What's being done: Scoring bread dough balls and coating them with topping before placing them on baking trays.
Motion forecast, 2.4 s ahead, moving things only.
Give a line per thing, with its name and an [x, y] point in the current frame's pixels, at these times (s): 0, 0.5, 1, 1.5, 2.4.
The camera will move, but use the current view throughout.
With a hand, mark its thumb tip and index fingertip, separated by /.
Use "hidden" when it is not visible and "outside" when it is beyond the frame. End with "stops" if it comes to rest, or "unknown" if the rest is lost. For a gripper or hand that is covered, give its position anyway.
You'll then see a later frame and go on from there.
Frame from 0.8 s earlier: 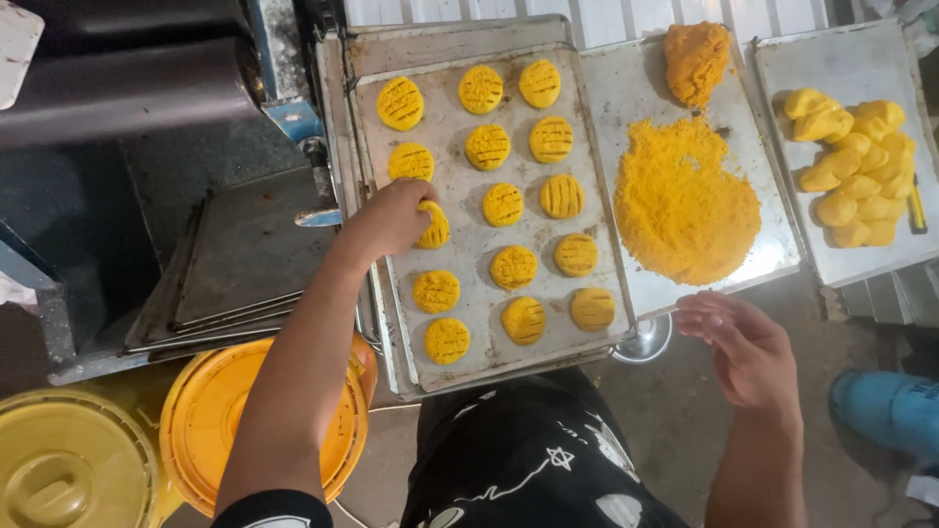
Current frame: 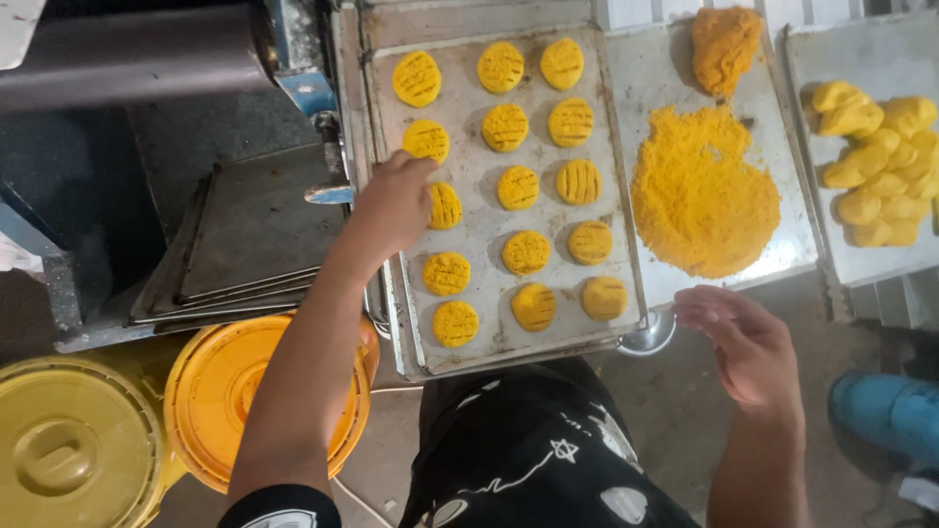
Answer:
left hand: [426, 196]/[439, 177] [451, 275]/[446, 259] [462, 273]/[455, 259] [451, 259]/[453, 238] [397, 366]/[381, 339]
right hand: [710, 316]/[700, 296] [712, 322]/[701, 301] [712, 324]/[701, 303] [708, 322]/[698, 302] [640, 310]/[640, 299]

